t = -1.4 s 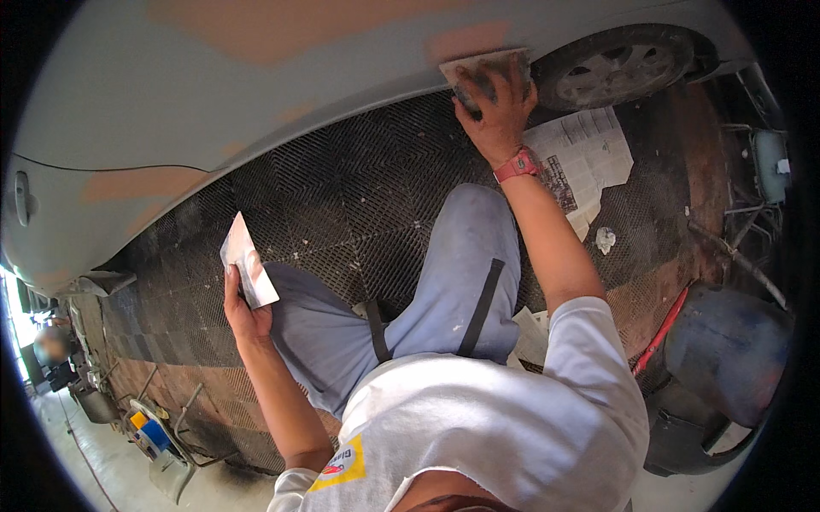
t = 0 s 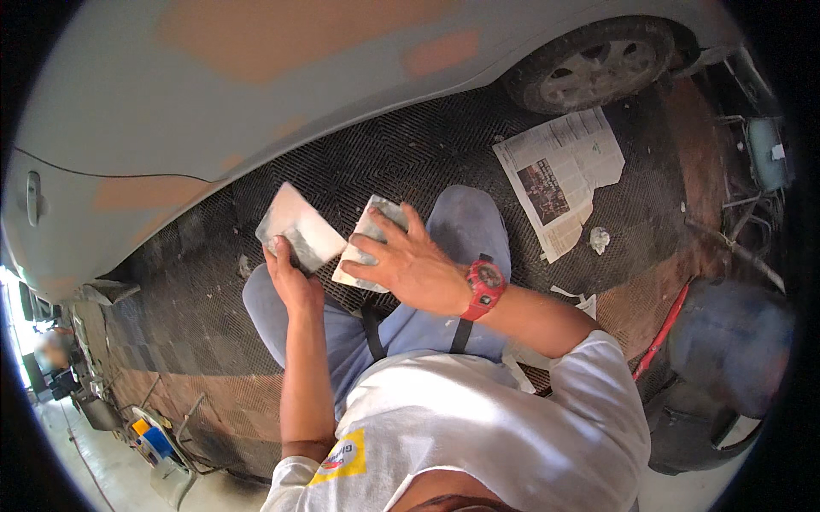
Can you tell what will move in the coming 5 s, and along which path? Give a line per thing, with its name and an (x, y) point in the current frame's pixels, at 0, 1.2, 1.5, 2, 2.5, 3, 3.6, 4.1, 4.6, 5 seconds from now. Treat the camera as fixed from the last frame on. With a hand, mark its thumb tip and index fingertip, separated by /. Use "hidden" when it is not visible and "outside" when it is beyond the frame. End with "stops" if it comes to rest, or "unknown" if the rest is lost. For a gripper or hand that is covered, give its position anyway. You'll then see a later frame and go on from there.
metal putty spreader with pink filler: (301, 228) (232, 278) (237, 275) stops
metal putty spreader: (373, 243) (502, 88) (510, 54) (501, 76) (460, 62) (454, 60) (467, 79) (455, 82) (469, 58) (472, 72)
left hand: (281, 235)/(280, 221) (218, 284)/(225, 271) (218, 281)/(226, 268) stops
right hand: (382, 270)/(344, 266) (503, 104)/(497, 83) (480, 72)/(483, 45) (473, 95)/(474, 71) (434, 86)/(429, 60) (427, 87)/(421, 60) (439, 101)/(437, 73) (430, 107)/(423, 82) (439, 83)/(441, 52) (443, 90)/(443, 65)

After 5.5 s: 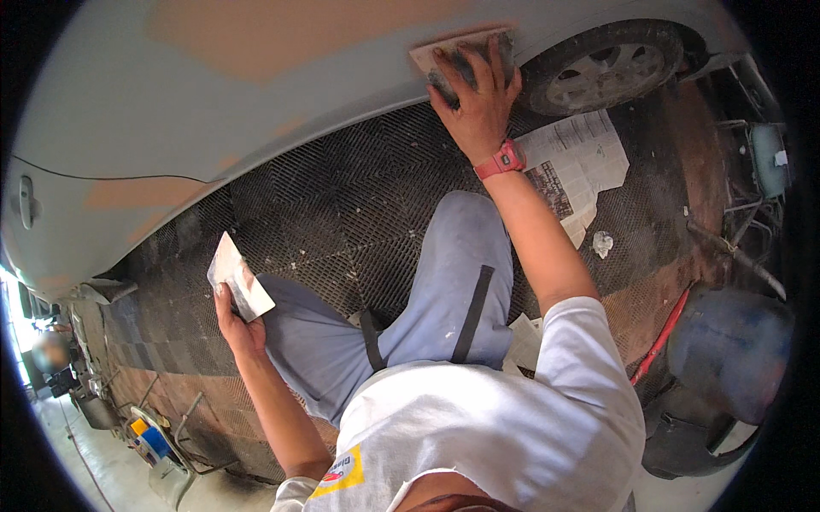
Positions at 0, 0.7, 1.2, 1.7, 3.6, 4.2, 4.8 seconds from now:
metal putty spreader with pink filler: (240, 278) (240, 278) (240, 277) (240, 277) (236, 286) (262, 267) (289, 243)
metal putty spreader: (465, 64) (484, 87) (494, 54) (511, 72) (551, 69) (456, 180) (346, 298)
left hand: (220, 286)/(226, 270) (221, 287)/(226, 270) (221, 286)/(227, 269) (221, 287)/(226, 270) (217, 295)/(223, 278) (239, 277)/(240, 260) (274, 256)/(283, 239)
right hand: (434, 91)/(435, 60) (453, 104)/(457, 76) (468, 76)/(473, 44) (481, 88)/(489, 59) (514, 84)/(528, 57) (468, 193)/(460, 163) (367, 320)/(318, 327)

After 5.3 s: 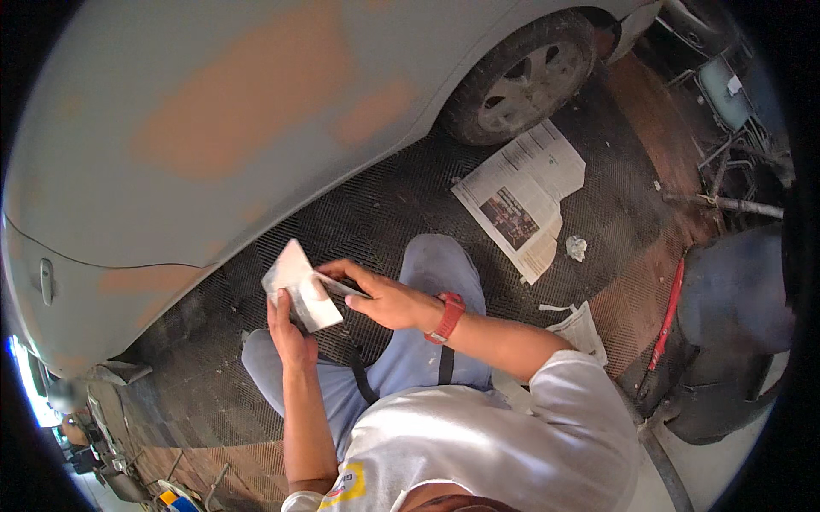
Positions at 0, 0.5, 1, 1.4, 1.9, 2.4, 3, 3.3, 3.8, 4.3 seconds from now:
metal putty spreader with pink filler: (301, 287) (324, 322) (294, 285) (286, 292) (279, 284) (288, 285) (296, 274) (302, 266) (292, 275) (283, 296)
metal putty spreader: (341, 287) (372, 272) (336, 285) (308, 348) (353, 272) (364, 282) (380, 281) (389, 270) (380, 276) (363, 274)
left hand: (283, 291)/(285, 276) (300, 307)/(311, 289) (282, 298)/(280, 282) (278, 305)/(277, 291) (258, 290)/(262, 273) (265, 284)/(273, 270) (274, 274)/(281, 259) (280, 265)/(288, 251) (270, 276)/(277, 259) (260, 296)/(268, 279)
right hand: (350, 295)/(327, 262) (375, 270)/(362, 253) (343, 312)/(311, 302) (340, 345)/(295, 358) (371, 284)/(345, 267) (370, 290)/(364, 269) (379, 283)/(376, 262) (387, 274)/(386, 254) (379, 277)/(374, 254) (369, 284)/(360, 263)

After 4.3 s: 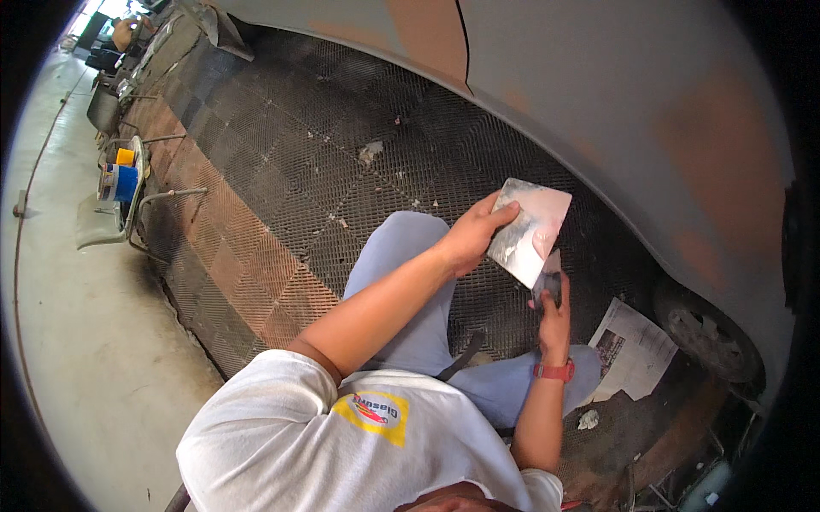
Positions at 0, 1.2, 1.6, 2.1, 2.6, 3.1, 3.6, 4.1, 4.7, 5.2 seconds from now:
metal putty spreader with pink filler: (528, 230) (183, 199) (256, 298) (343, 256) (327, 268) (333, 264) (338, 262) (345, 262) (336, 261) (339, 259)
metal putty spreader: (548, 279) (185, 84) (269, 83) (441, 80) (454, 54) (453, 55) (470, 70) (453, 54) (471, 72) (417, 52)
left hand: (519, 204)/(530, 197) (158, 206)/(186, 203) (235, 312)/(255, 305) (326, 275)/(350, 266) (317, 287)/(331, 274) (322, 284)/(337, 272) (323, 280)/(344, 272) (328, 279)/(352, 274) (321, 277)/(343, 269) (322, 277)/(345, 269)
right hand: (545, 292)/(556, 270) (214, 84)/(152, 131) (280, 50)/(258, 97) (435, 71)/(451, 86) (464, 58)/(475, 63) (463, 58)/(472, 63) (476, 69)/(485, 79) (465, 58)/(474, 64) (481, 73)/(486, 78) (423, 46)/(437, 59)

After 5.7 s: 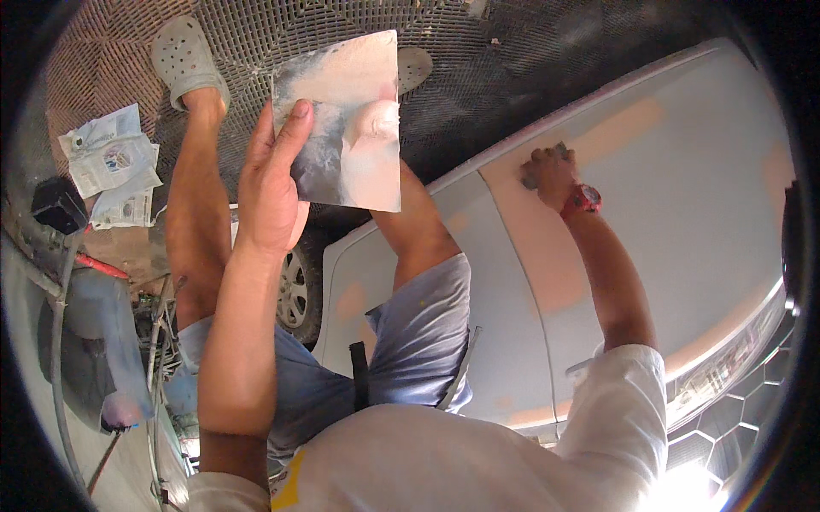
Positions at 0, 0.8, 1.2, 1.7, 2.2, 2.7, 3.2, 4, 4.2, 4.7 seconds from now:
metal putty spreader with pink filler: (338, 120) (343, 118) (346, 117) (341, 110) (343, 108) (344, 103) (350, 100) (345, 100) stops
metal putty spreader: (545, 166) (530, 164) (572, 138) (562, 152) (551, 135) (564, 161) (570, 133) (565, 129) (565, 145) (590, 120)
left hand: (305, 110)/(309, 87) (303, 100)/(309, 82) (309, 99)/(311, 80) (303, 95)/(306, 79) (306, 93)/(306, 76) (302, 89)/(308, 72) (315, 87)/(324, 66) (301, 86)/(309, 69) stops
right hand: (541, 181)/(528, 172) (523, 176)/(515, 169) (567, 148)/(554, 141) (563, 166)/(547, 158) (549, 145)/(537, 138) (564, 170)/(550, 162) (570, 145)/(556, 133) (564, 141)/(553, 136) (562, 155)/(550, 149) (593, 132)/(577, 121)

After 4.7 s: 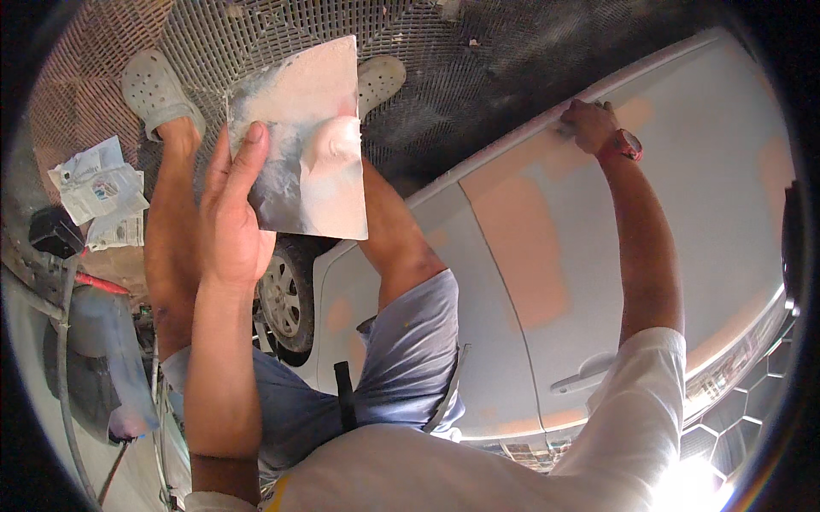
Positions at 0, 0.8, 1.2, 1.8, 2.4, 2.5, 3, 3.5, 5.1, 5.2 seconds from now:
metal putty spreader with pink filler: (299, 138) (297, 141) (293, 135) (305, 505) hidden hidden hidden hidden hidden hidden
metal putty spreader: (582, 120) (605, 119) (545, 163) (526, 484) hidden hidden hidden hidden hidden hidden
left hand: (249, 134)/(262, 112) (245, 137)/(262, 112) (250, 131)/(259, 109) outside/(243, 478) unknown
right hand: (585, 134)/(567, 122) (593, 127)/(591, 116) (544, 176)/(530, 159) (496, 488)/(531, 488) unknown

